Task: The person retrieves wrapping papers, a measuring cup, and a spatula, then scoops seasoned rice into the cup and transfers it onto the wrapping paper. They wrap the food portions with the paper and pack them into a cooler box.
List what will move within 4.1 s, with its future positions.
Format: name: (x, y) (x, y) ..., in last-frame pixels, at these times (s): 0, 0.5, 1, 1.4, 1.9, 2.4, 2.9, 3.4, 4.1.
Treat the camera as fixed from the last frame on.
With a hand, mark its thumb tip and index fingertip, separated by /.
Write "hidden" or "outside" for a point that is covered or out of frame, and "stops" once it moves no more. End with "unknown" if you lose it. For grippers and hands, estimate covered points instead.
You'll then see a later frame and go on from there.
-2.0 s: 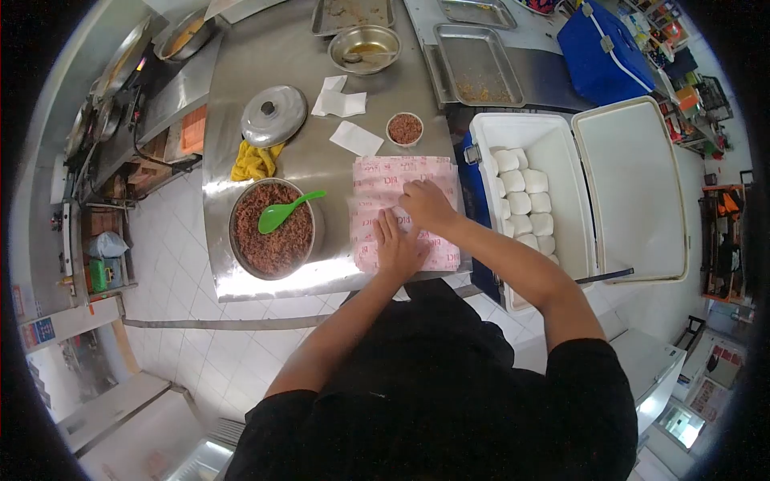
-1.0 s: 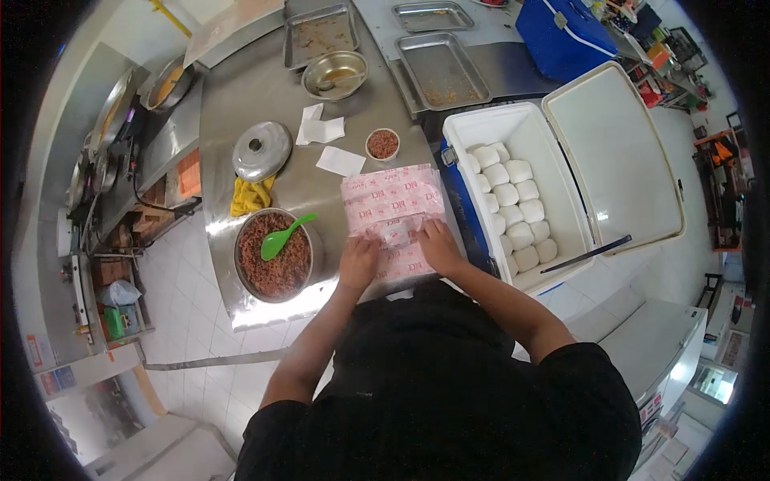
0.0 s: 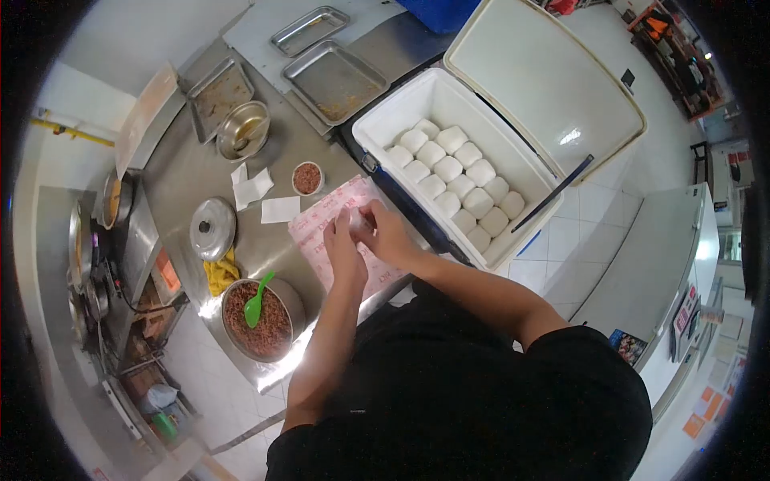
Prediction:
small white measuring cup: (308, 179) (308, 179) (308, 179) (308, 179) (307, 178) (355, 238) (220, 358) (205, 375) (244, 352)
pink printed wrapping paper: (359, 222) (376, 217) (438, 131) (432, 129) (430, 131) (427, 132) stops
left hand: (351, 218)/(336, 218) (371, 195)/(354, 180) (372, 213)/(343, 194) (324, 202)/(274, 195) (326, 178)/(280, 167) (355, 253)/(344, 224) (234, 369)/(206, 358) (199, 394)/(195, 371) (227, 356)/(225, 340)
right hand: (354, 231)/(364, 215) (381, 227)/(384, 205) (434, 139)/(433, 132) (431, 123)/(425, 119) (430, 127)/(425, 124) (402, 128)/(398, 108) (262, 304)/(242, 292) (244, 303)/(250, 298) (246, 321)/(256, 318)

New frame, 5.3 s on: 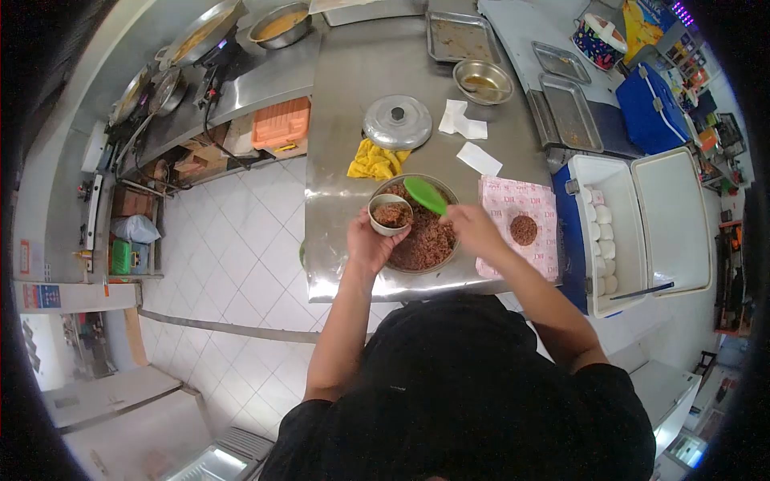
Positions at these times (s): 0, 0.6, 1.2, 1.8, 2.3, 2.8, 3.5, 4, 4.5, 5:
small white measuring cup: (390, 214) (392, 227) (365, 223) (380, 230) (365, 229) (443, 292) (444, 257) stops
green plastic rice spatula: (428, 197) (402, 220) (414, 236) (420, 204) (401, 227) (407, 224) stops
metal pot of seasoned rice: (414, 224) (414, 224) (414, 224) (414, 224) (414, 224) (409, 223) (396, 221) stops
left hand: (369, 211)/(387, 199) (378, 218)/(385, 209) (353, 211)/(349, 205) (357, 217)/(371, 210) (335, 225)/(355, 212) (454, 318)/(439, 278) (509, 283)/(503, 260) (501, 272)/(502, 260) (528, 281)/(531, 268) (514, 276)/(514, 272)
right hand: (447, 214)/(447, 219) (418, 235)/(427, 240) (432, 240)/(433, 243) (436, 221)/(440, 224) (412, 217)/(427, 219) (450, 217)/(450, 225) (547, 276)/(546, 270) (548, 264)/(543, 260) (543, 252)/(543, 246) (542, 271)/(539, 267)

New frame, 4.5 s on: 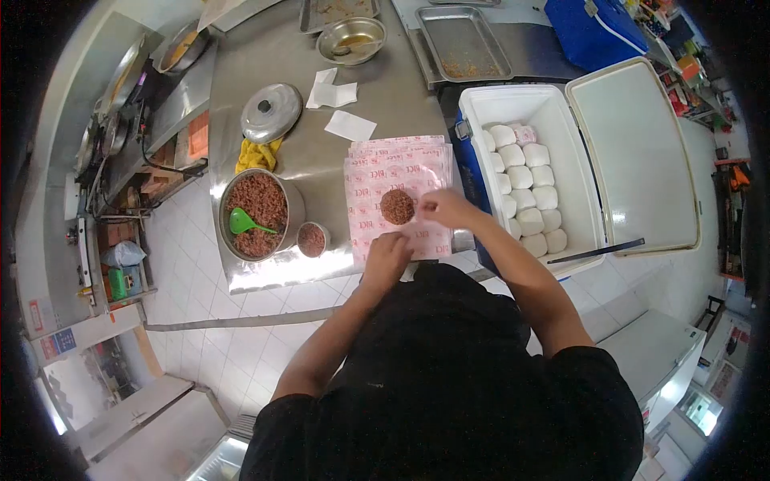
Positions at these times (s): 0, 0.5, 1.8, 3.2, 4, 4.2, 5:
pink printed wrapping paper: (398, 208) (398, 206) (399, 208) (399, 217) (398, 199) (399, 200) (506, 159)
left hand: (409, 253)/(407, 238) (389, 250)/(391, 245) (417, 257)/(412, 228) (392, 227)/(383, 204) (381, 200)/(378, 195) (386, 205)/(385, 203) (445, 217)/(437, 180)
right hand: (421, 217)/(424, 209) (428, 239)/(426, 234) (434, 214)/(444, 215) (414, 223)/(414, 204) (416, 187)/(416, 187) (415, 194)/(411, 192) (510, 163)/(512, 151)

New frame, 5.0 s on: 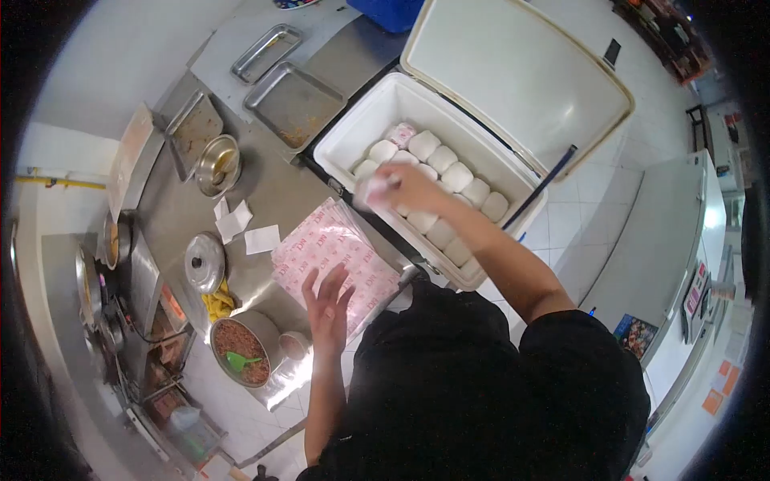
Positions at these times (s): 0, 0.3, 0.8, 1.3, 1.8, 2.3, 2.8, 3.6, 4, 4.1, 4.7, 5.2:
small white measuring cup: (294, 345) (294, 345) (289, 344) (324, 287) (258, 354) (233, 400) (239, 392) (224, 371) (220, 366) (221, 367) (223, 376) (267, 402)
green plastic rice spatula: (241, 362) (241, 362) (241, 362) (241, 362) (241, 362) (232, 356) (263, 348) (221, 360) (229, 352) (232, 358) (234, 345) (236, 355)
pink printed wrapping paper: (377, 191) (363, 162) (364, 158) (352, 164) stops
left hand: (328, 306)/(317, 268) (327, 351)/(294, 342) (308, 334)/(277, 353) (333, 300)/(308, 277) (267, 360)/(239, 361) (222, 415)/(226, 396) (229, 405)/(232, 386) (213, 381)/(214, 362) (206, 374)/(209, 364) (207, 373)/(210, 365) (211, 384)/(211, 375) (280, 421)/(254, 392)
right hand: (372, 201)/(374, 182) (359, 165)/(361, 146) (352, 159)/(363, 144) (366, 158)/(372, 144) (260, 307)/(257, 300) (230, 358)/(232, 354) (260, 358)/(268, 356) (219, 367)/(224, 365) (229, 364)/(240, 365) (233, 370)/(243, 369) (236, 357)/(245, 354) (280, 341)/(280, 335)

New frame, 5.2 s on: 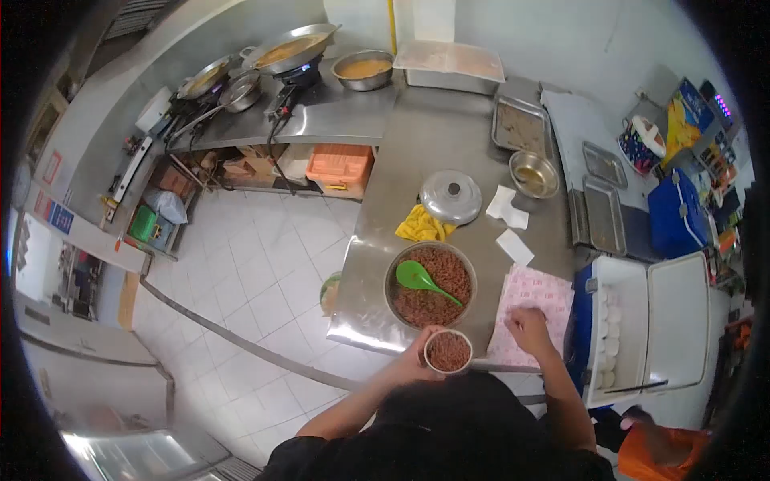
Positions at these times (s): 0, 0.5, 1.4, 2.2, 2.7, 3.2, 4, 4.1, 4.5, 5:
small white measuring cup: (448, 351) (475, 329) stops
pink printed wrapping paper: (532, 317) (532, 317) (538, 317) (538, 313) (532, 320) (535, 331) (524, 313) (523, 313) (552, 304) (587, 330)
left hand: (444, 378)/(447, 332) (493, 338)/(468, 326) (549, 373)/(557, 358) (554, 349)/(552, 321) (556, 338)/(555, 313) (545, 346)/(552, 331) (535, 307)/(531, 305) (530, 316)/(527, 313) (557, 307)/(557, 310) (608, 330)/(607, 332)
right hand: (508, 324)/(511, 321) (551, 366)/(552, 362) (557, 338)/(556, 332) (569, 323)/(562, 329) (561, 298)/(560, 293) (547, 328)/(548, 319) (547, 314)/(547, 314) (543, 315)/(543, 314) (572, 305)/(575, 307) (604, 341)/(608, 336)

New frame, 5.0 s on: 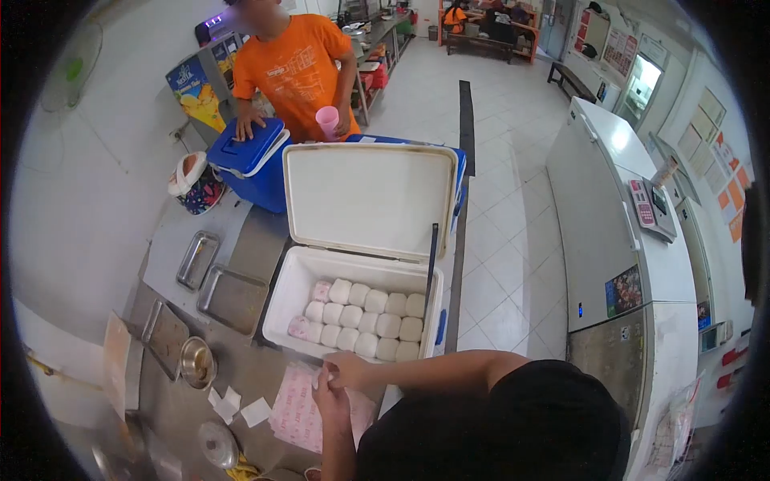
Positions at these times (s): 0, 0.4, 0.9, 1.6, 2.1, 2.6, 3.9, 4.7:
pink printed wrapping paper: (328, 375) (321, 376) (313, 392) (330, 362) (302, 303) (303, 305) hidden hidden
left hand: (321, 371)/(328, 363) (325, 368)/(322, 364) (305, 384)/(312, 376) (315, 366)/(333, 355) (322, 452)/(321, 448) (326, 459)/(324, 453) outside unknown
right hand: (330, 385)/(329, 370) (330, 379)/(329, 369) (323, 398)/(304, 376) (319, 364)/(326, 362) (296, 296)/(302, 293) (303, 305)/(304, 295) outside unknown

